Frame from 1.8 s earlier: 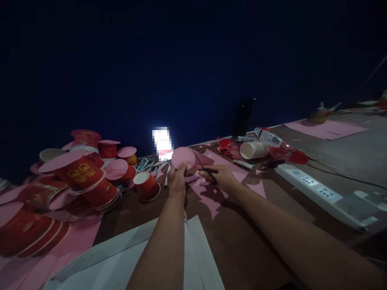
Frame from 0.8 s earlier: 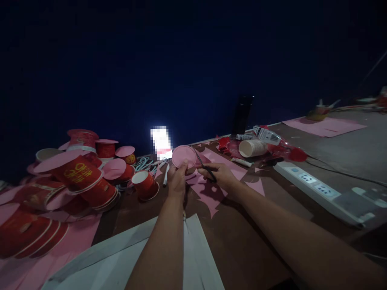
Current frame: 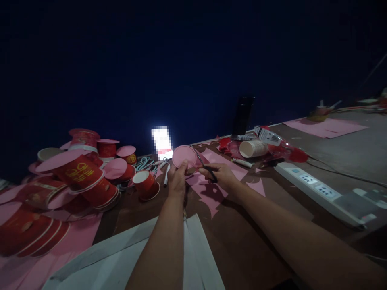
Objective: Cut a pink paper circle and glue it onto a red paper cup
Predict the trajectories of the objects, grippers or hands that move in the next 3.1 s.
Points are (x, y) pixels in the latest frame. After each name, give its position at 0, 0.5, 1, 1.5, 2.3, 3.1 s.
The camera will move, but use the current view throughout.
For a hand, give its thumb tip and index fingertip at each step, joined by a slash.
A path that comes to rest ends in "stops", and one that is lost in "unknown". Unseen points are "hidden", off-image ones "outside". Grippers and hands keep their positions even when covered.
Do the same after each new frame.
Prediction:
pink paper circle: (184, 157) (183, 156) (182, 156) (181, 156) (188, 158) (194, 159)
black-handled scissors: (204, 166) (204, 166) (203, 167) (203, 167) (211, 160) (217, 158)
right hand: (199, 170)/(197, 168) (199, 171)/(197, 168) (199, 171)/(196, 169) (199, 172)/(197, 170) (205, 163)/(205, 159) (211, 158)/(210, 155)

